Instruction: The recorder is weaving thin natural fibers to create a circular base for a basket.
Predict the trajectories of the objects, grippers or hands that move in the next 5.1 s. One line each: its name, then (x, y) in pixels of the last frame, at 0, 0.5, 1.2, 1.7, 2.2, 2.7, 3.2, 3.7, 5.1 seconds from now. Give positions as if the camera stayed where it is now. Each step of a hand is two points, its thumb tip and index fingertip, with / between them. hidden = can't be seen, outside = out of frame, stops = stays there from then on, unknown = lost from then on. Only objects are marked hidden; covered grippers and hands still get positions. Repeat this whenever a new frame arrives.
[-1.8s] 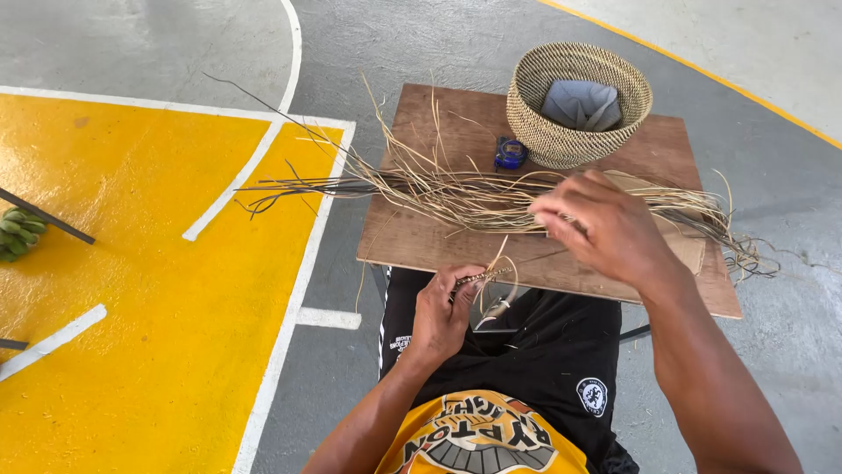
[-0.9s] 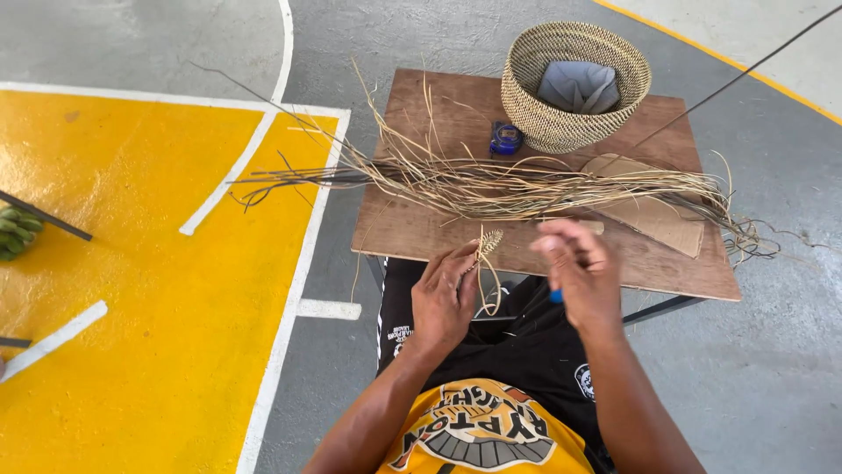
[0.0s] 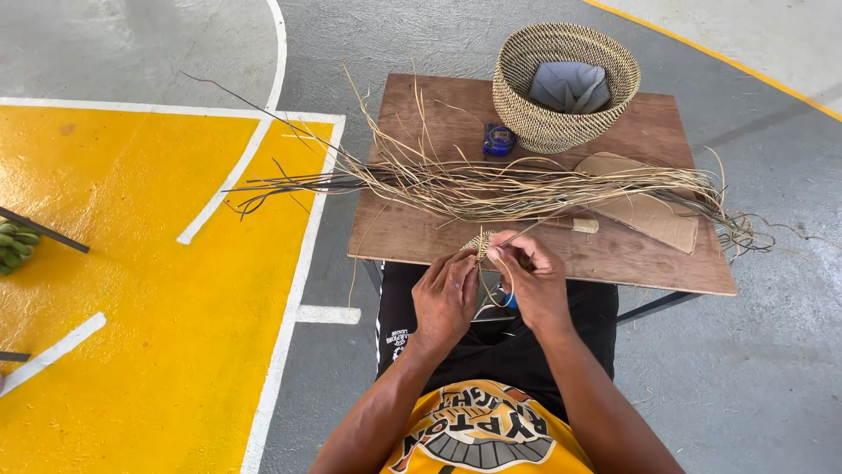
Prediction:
small round woven basket base: (479, 248) (484, 252) (462, 251) (459, 254) (469, 255) (458, 252) (467, 253) (475, 272) (475, 271)
blue-handled awl: (516, 287) (538, 275) (553, 273) (556, 266) (541, 274) (544, 276) (526, 284) hidden hidden
light tan weaving strand: (492, 283) (497, 286) (494, 292) (488, 294) (488, 299) (481, 292) (486, 293) (480, 255) (503, 215)
right hand: (494, 252)/(494, 241) (517, 242)/(510, 227) (531, 230)/(521, 218) (540, 223)/(532, 212) (536, 231)/(527, 222) (536, 230)/(520, 227) (518, 243)/(507, 236) (486, 242)/(496, 234) (524, 135)/(547, 158)

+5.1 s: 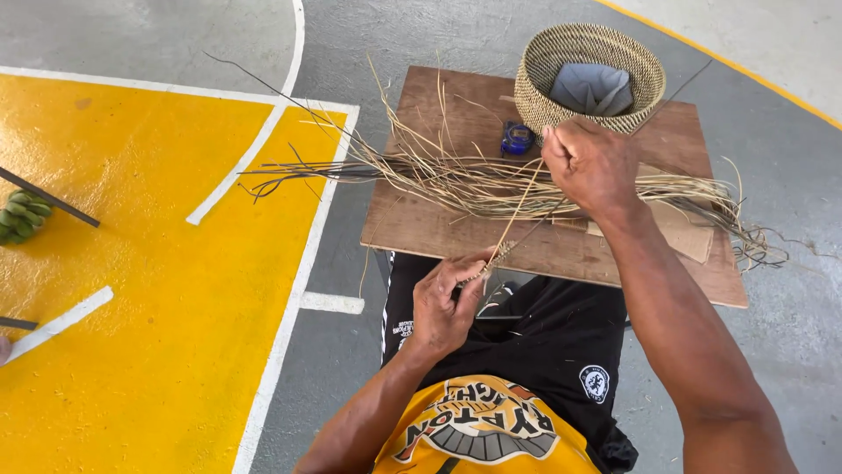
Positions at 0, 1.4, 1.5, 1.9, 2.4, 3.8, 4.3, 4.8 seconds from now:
small round woven basket base: (487, 265) (485, 277) (485, 277) (484, 280) (486, 273) (496, 291) (508, 285) (498, 286)
light tan weaving strand: (517, 212) (507, 200) (506, 200) (486, 207) (504, 218) (484, 238) (496, 244) (485, 254)
left hand: (486, 277)/(482, 263) (484, 266)/(482, 257) (483, 266)/(482, 256) (484, 267)/(483, 257) (486, 274)/(487, 263) (492, 283)/(488, 286) (502, 287)/(505, 274) (504, 292)/(502, 275)
right hand: (545, 132)/(566, 158) (501, 252)/(502, 240) (500, 254)/(501, 241) (490, 262)/(490, 250) (500, 274)/(505, 264) (511, 270)/(509, 258) (516, 263)/(519, 257) (498, 249)/(520, 258)

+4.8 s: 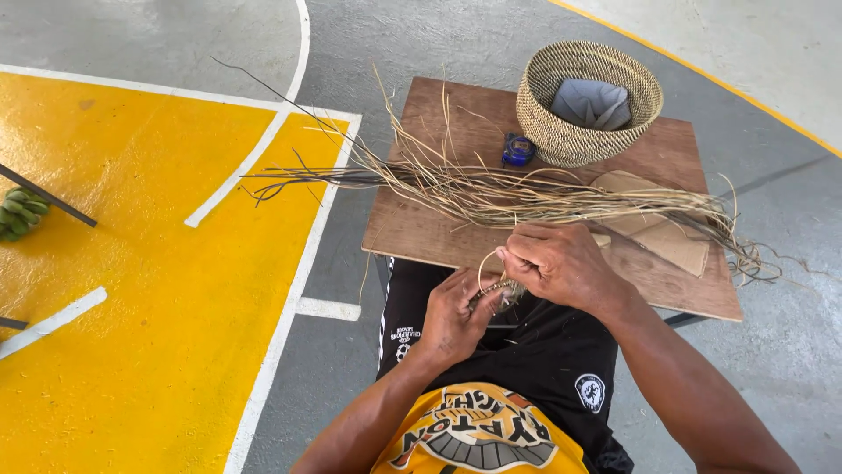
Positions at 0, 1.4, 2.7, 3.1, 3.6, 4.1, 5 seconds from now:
blue-handled awl: hidden hidden (589, 284) (548, 281) (547, 281) hidden hidden
light tan weaving strand: (487, 259) (516, 246) (501, 217) (511, 212) (516, 212) (514, 221) (521, 334)
left hand: (505, 297)/(503, 280) (502, 294)/(505, 279) (485, 277)/(485, 257) (489, 276)/(488, 255) (490, 280)/(491, 255) (490, 281)/(490, 256) (497, 307)/(509, 286)
right hand: (500, 255)/(522, 263) (522, 207)/(535, 216) (553, 284)/(560, 265) (507, 276)/(507, 265) (507, 272)/(509, 262) (500, 272)/(505, 262) (522, 285)/(520, 285)

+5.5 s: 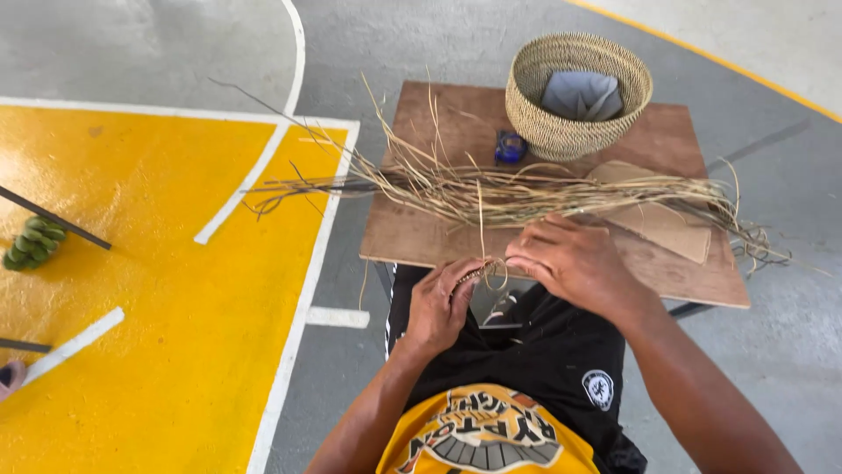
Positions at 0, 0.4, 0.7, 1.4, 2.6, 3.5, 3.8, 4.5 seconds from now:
small round woven basket base: (479, 271) (480, 263) (484, 257) (478, 267) (484, 261) (502, 329) (502, 334) (481, 273)
blue-handled awl: hidden hidden (540, 292) (537, 288) (536, 291) (548, 264) (542, 264) (546, 286)
light tan weaving strand: (483, 244) (473, 247) (482, 255) (477, 245) (478, 247) (484, 259) stops
left hand: (478, 281)/(479, 261) (477, 278)/(471, 265) (484, 280)/(480, 264) (476, 279)/(472, 261) (480, 280)/(474, 260) (479, 295)/(488, 300) (478, 297)/(486, 303) (475, 291)/(474, 273)
right hand: (511, 271)/(513, 255) (513, 270)/(516, 250) (527, 254)/(518, 234) (528, 248)/(516, 246) (532, 250)/(517, 237) (539, 248)/(529, 223) (538, 239)/(529, 221) (534, 241)/(524, 235)

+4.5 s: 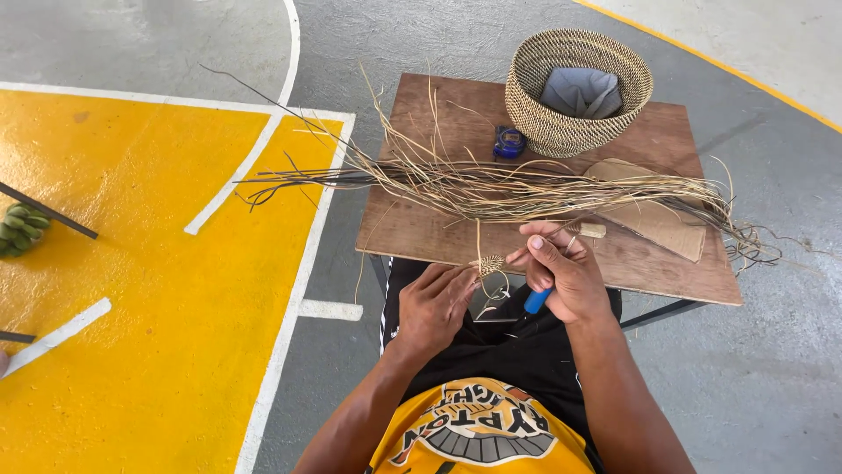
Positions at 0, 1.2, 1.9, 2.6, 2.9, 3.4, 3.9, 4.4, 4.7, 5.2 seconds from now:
small round woven basket base: (482, 269) (499, 293) (492, 292) (505, 285) (500, 281) (482, 273) (468, 271) (466, 263) (464, 264) (467, 250)
blue-handled awl: (546, 284) (540, 274) (560, 244) (580, 215) (585, 223) (594, 239) (488, 355) (489, 291) stops
light tan weaving strand: (482, 257) (492, 245) (490, 280) (520, 248) (505, 249) (470, 232) (451, 227) (458, 227) (454, 221) (439, 214)
left hand: (475, 287)/(475, 269) (490, 294)/(495, 283) (493, 289)/(498, 269) (499, 288)/(498, 278) (496, 285)/(497, 275) (471, 266)/(467, 261) (455, 259)/(452, 255) (467, 270)/(462, 260) (468, 272)/(465, 259) (471, 275)/(470, 263)
right hand: (536, 239)/(526, 232) (498, 283)/(501, 270) (496, 271)/(511, 278) (531, 214)/(529, 215) (504, 243)/(519, 250) (570, 202)/(571, 196) (485, 361)/(474, 328) (488, 299)/(482, 270) (482, 305)/(482, 274) (481, 307)/(486, 272)

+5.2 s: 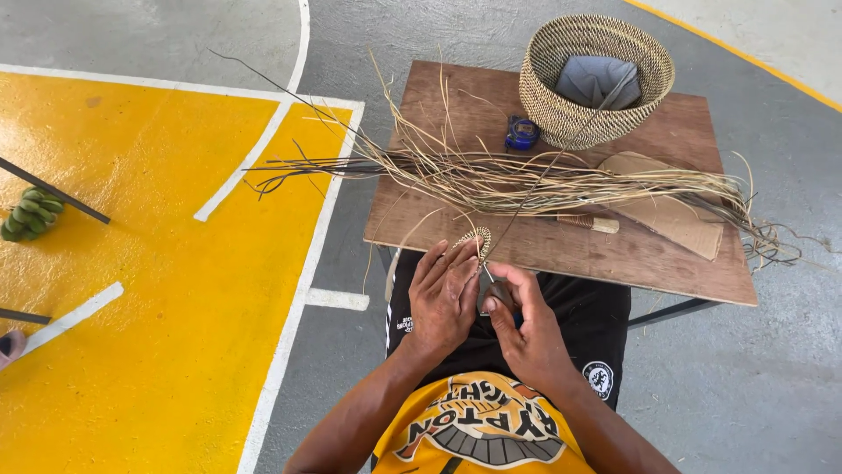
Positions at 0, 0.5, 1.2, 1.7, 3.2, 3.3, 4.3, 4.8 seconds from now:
small round woven basket base: (471, 248) (467, 258) (465, 267) (468, 254) stops
blue-handled awl: (499, 291) (492, 289) (494, 291) (491, 290) (498, 293) (499, 286) (495, 287) (547, 285)
light tan weaving strand: (443, 211) (458, 219) (442, 203) (429, 209) (424, 215) (437, 224) (429, 233) (466, 215)
right hand: (486, 305)/(491, 270) (487, 303)/(480, 264) (490, 301)/(482, 268) (486, 300)/(482, 263) (487, 297)/(486, 263) (488, 297)/(485, 263) (489, 295)/(482, 265) (519, 287)/(526, 269)

